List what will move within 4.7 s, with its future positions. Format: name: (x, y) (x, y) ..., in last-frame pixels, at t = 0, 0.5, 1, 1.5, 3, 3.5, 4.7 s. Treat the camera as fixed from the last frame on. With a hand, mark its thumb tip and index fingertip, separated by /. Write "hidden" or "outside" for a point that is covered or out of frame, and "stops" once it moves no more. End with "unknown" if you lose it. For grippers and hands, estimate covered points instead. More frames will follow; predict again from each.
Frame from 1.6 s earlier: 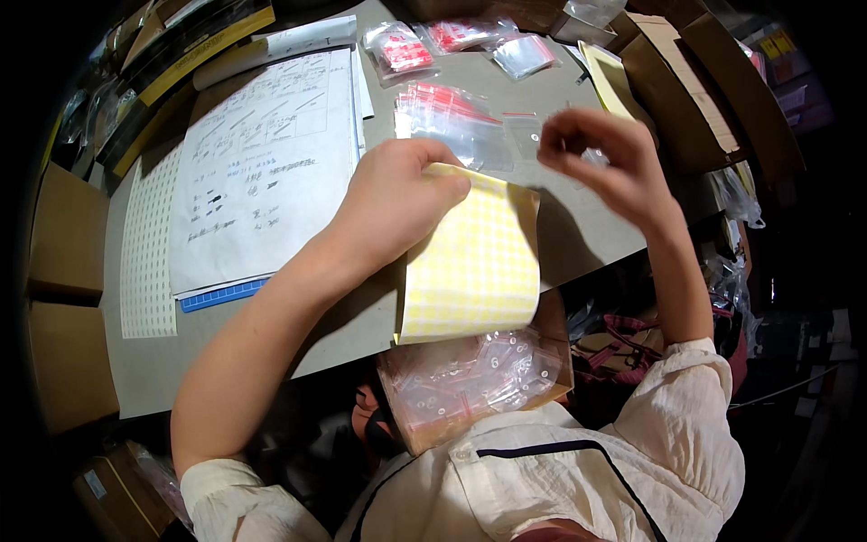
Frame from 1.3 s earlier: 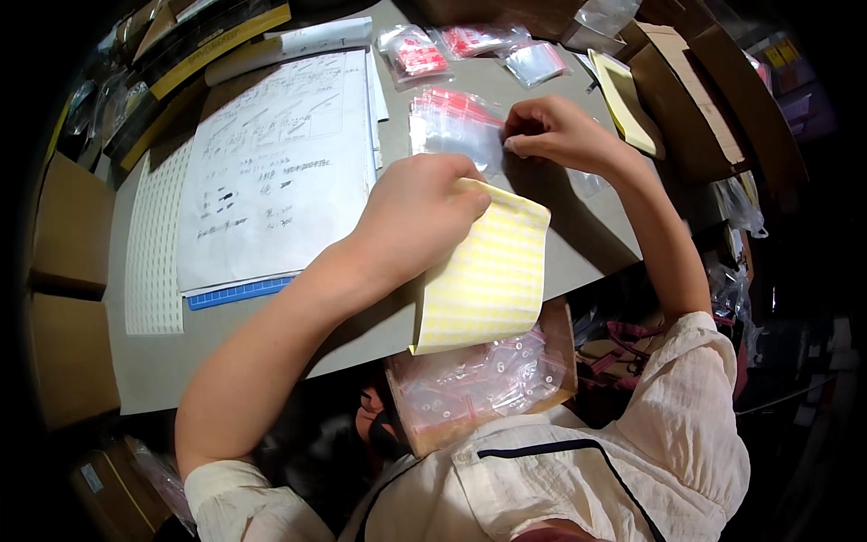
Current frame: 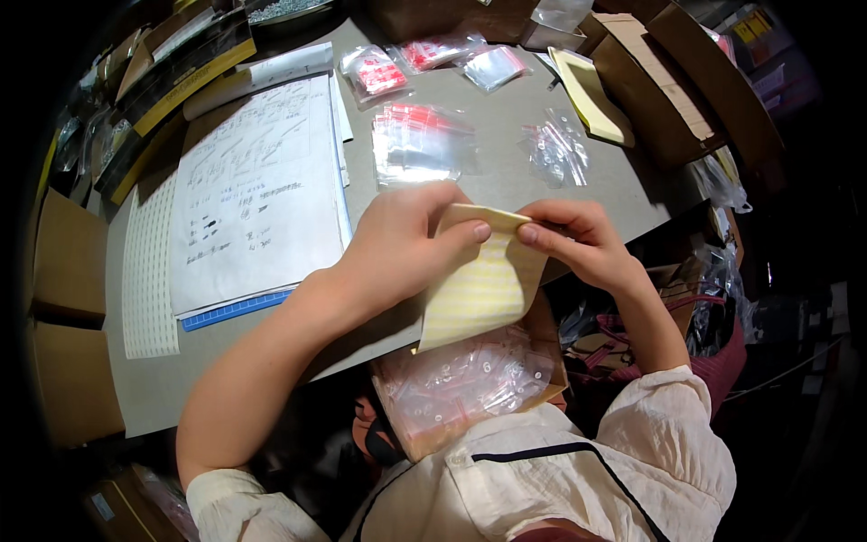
yellow sticker sheet: (485, 278) (488, 269) (478, 286) (462, 294) (474, 276) (470, 282) (478, 292)
left hand: (473, 230)/(464, 223) (452, 242)/(456, 214) (484, 227)/(483, 223) (462, 211)/(446, 217) (446, 198)/(436, 207) (453, 203)/(445, 214) (462, 205)/(454, 218)
right hand: (524, 234)/(512, 232) (531, 214)/(510, 213) (514, 236)/(510, 220) (491, 225)/(495, 207) (481, 176)/(486, 167) (492, 218)/(480, 189) (460, 143)/(470, 123)

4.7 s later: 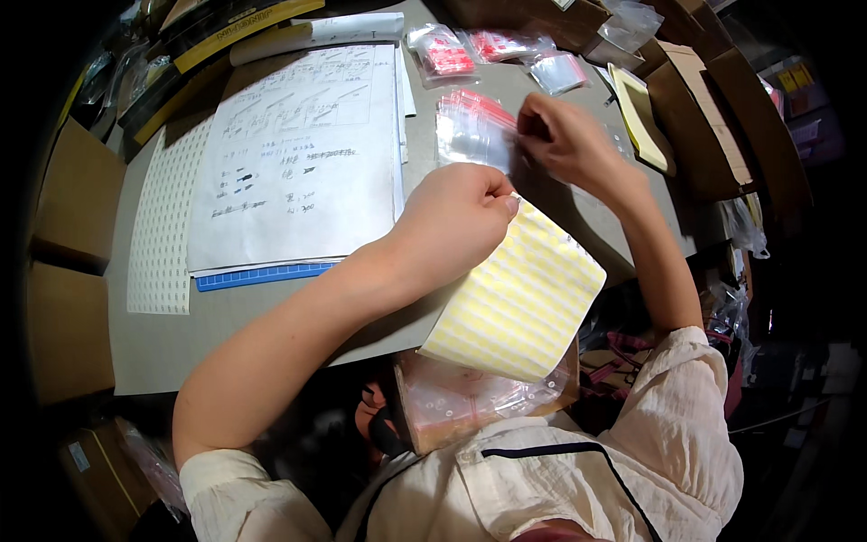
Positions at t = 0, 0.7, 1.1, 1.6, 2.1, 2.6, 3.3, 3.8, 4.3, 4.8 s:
loose pile of small labeled zip bags: (612, 146) (612, 146) (612, 146) (608, 151) (605, 154) (604, 152) (604, 152) (603, 155) (602, 170) (599, 156)
small clear zip bag: (507, 135) (555, 125) stops
left hand: (516, 204)/(504, 215) (509, 197)/(505, 214) (504, 201)/(494, 216) (508, 207)/(494, 217) (513, 210)/(500, 215) (512, 213)/(500, 214) (515, 214)/(505, 213) (521, 215)/(510, 215) (520, 216)/(509, 216) (510, 192)/(502, 195)
right hand: (517, 140)/(528, 122) (543, 225)/(535, 194) (539, 156)/(538, 152) (546, 179)/(570, 165) (577, 183)/(577, 172) (586, 201)/(583, 190) (586, 197)/(584, 187) (586, 186)/(587, 175) (578, 183)/(586, 151) (553, 182)/(563, 133)

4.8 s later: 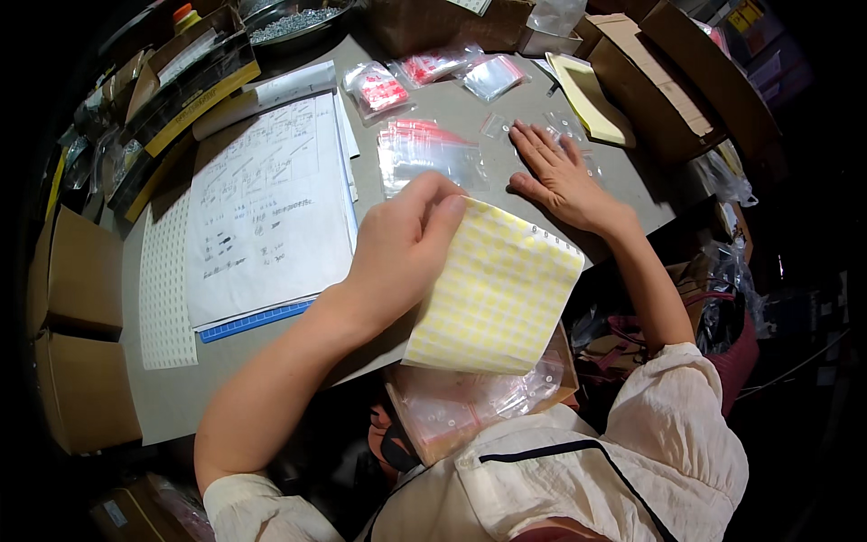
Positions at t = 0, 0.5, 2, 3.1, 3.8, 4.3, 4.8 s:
yellow sticker sheet: (493, 287) (495, 273) (444, 255) (254, 238) (536, 393) (494, 241) (411, 243)
left hand: (455, 204)/(453, 207) (439, 180)/(443, 188) (399, 125)/(420, 121) (270, 134)/(277, 137) (514, 363)/(485, 284) (493, 212)/(475, 186) (414, 151)/(409, 150)
right hand: (512, 182)/(513, 133) (513, 178)/(516, 118) (616, 286)/(596, 278) (533, 377)/(537, 358) (633, 410)/(533, 387) (512, 226)/(535, 134) (450, 191)/(422, 157)

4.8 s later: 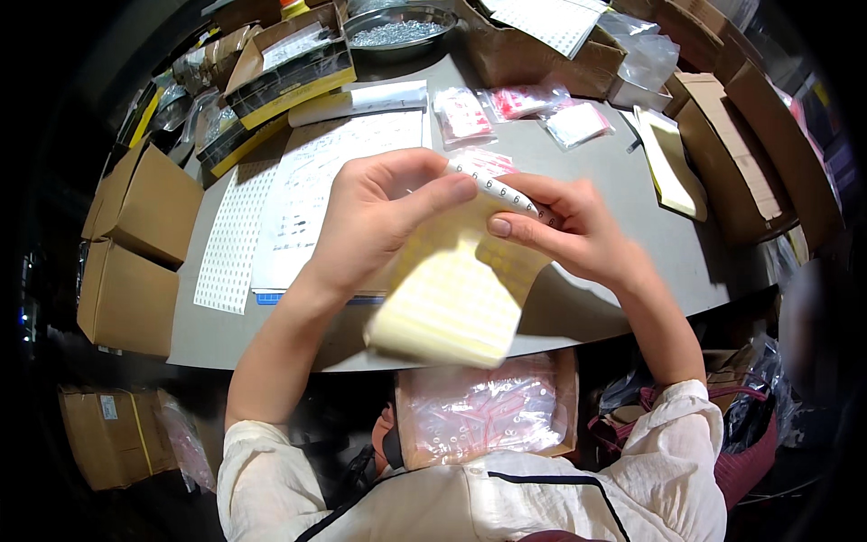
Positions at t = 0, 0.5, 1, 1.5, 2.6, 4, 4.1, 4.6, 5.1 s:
yellow sticker sheet: (454, 271) (475, 296) (468, 313) (474, 321) (470, 320) (483, 326) (485, 327) (496, 330) (502, 332)
small clear zip bag: hidden hidden hidden hidden hidden (504, 188) (526, 195) (541, 191) hidden
left hand: (470, 191)/(468, 187) (488, 236)/(488, 224) (491, 236)/(490, 234) (486, 240)/(481, 254) (484, 240)/(480, 240) (484, 241)/(475, 239) (485, 242)/(478, 240) (492, 247)/(489, 249) (487, 252)/(484, 259)
right hand: (501, 231)/(485, 193) (534, 234)/(530, 220) (533, 247)/(527, 234) (551, 203)/(564, 196) (518, 253)/(521, 236) (532, 191)/(533, 175) (545, 191)/(553, 173) (505, 248)/(514, 234) (541, 210)/(533, 195)

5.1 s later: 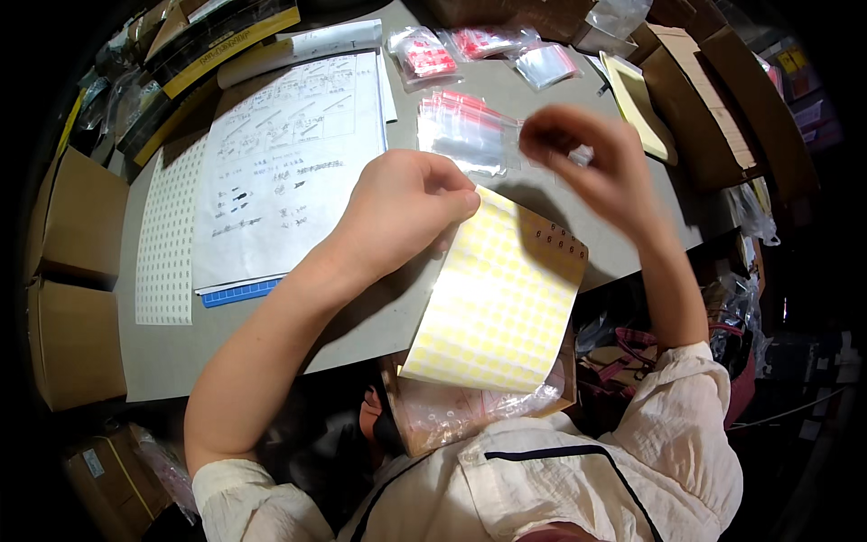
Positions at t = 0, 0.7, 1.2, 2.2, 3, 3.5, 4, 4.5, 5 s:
yellow sticker sheet: (497, 291) (501, 286) (501, 274) (469, 273) (477, 271) (480, 263) (468, 269) (469, 269) (475, 264)
small clear zip bag: hidden hidden hidden hidden (488, 134) (550, 148) (550, 148) hidden hidden
left hand: (471, 203)/(467, 210) (474, 203)/(466, 205) (468, 188)/(459, 189) (464, 190)/(454, 194) (468, 193)/(456, 192) (472, 184)/(463, 183) (465, 186)/(455, 188) (462, 184)/(450, 179) (465, 185)/(455, 179)
right hand: (532, 153)/(522, 137) (492, 140)/(492, 129) (570, 142)/(585, 133) (532, 226)/(532, 216) (518, 142)/(518, 125) (545, 192)/(548, 177) (549, 216)/(547, 210) (510, 145)/(520, 137) (508, 131)/(508, 116)

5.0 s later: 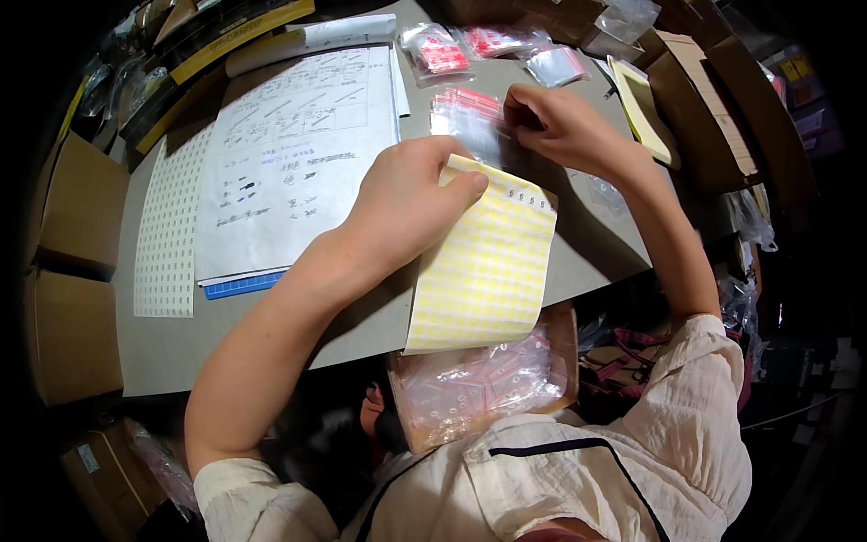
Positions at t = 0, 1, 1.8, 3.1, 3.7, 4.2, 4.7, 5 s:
yellow sticker sheet: (482, 262) (497, 251) (489, 264) (469, 267) (471, 262) stops
small clear zip bag: (490, 130) (547, 127) (547, 127) hidden hidden hidden hidden hidden
small clear zip bag: hidden hidden hidden (531, 143) (533, 128) (535, 124) hidden hidden
left hand: (475, 182)/(464, 176) (507, 175)/(492, 161) (514, 189)/(495, 187) (484, 188)/(462, 178) (483, 181)/(466, 170) (484, 178)/(468, 168) (473, 171)/(455, 163) (480, 175)/(463, 161)
right hand: (516, 130)/(517, 116) (569, 212)/(564, 170) (544, 220)/(542, 214) (541, 131)/(548, 121) (551, 119)/(564, 106) (542, 210)/(543, 191) (532, 137)/(529, 135) (526, 130)/(545, 122)

